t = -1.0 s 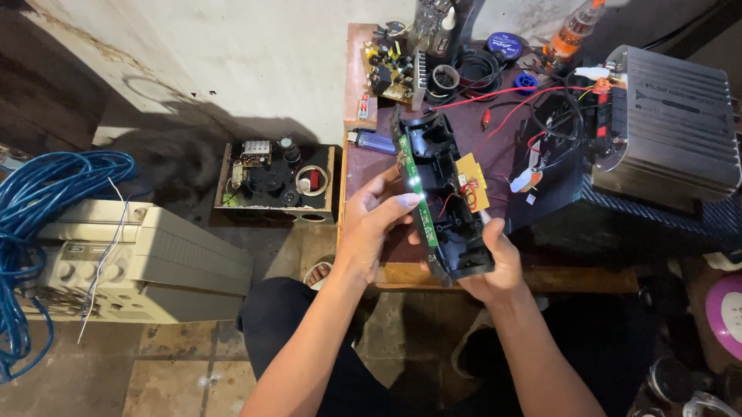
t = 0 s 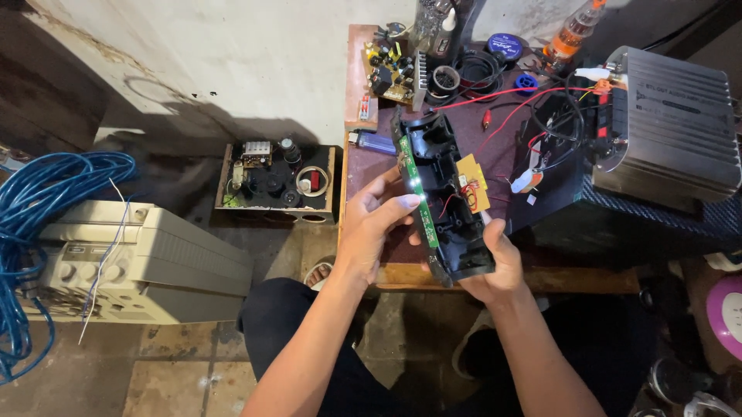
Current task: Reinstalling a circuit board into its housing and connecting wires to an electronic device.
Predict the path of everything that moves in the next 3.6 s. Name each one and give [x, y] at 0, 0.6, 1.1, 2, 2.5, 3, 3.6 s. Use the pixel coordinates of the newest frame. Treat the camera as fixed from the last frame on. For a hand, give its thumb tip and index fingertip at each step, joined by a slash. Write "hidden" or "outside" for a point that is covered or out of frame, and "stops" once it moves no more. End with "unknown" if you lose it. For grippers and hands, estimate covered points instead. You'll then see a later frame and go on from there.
black plastic speaker housing with circuit boards: [443, 195] [444, 196] [439, 197] [429, 204] [428, 209] [427, 200] [430, 201]
left hand: [421, 205]/[414, 168] [420, 202]/[415, 168] [390, 177]/[402, 165] [398, 162]/[403, 174] [396, 160]/[399, 177] [398, 166]/[393, 168] [383, 160]/[365, 135]
right hand: [496, 217]/[443, 195] [495, 221]/[442, 196] [481, 228]/[446, 183] [428, 218]/[451, 165] [425, 220]/[454, 174] [422, 234]/[455, 187] [465, 290]/[474, 228]

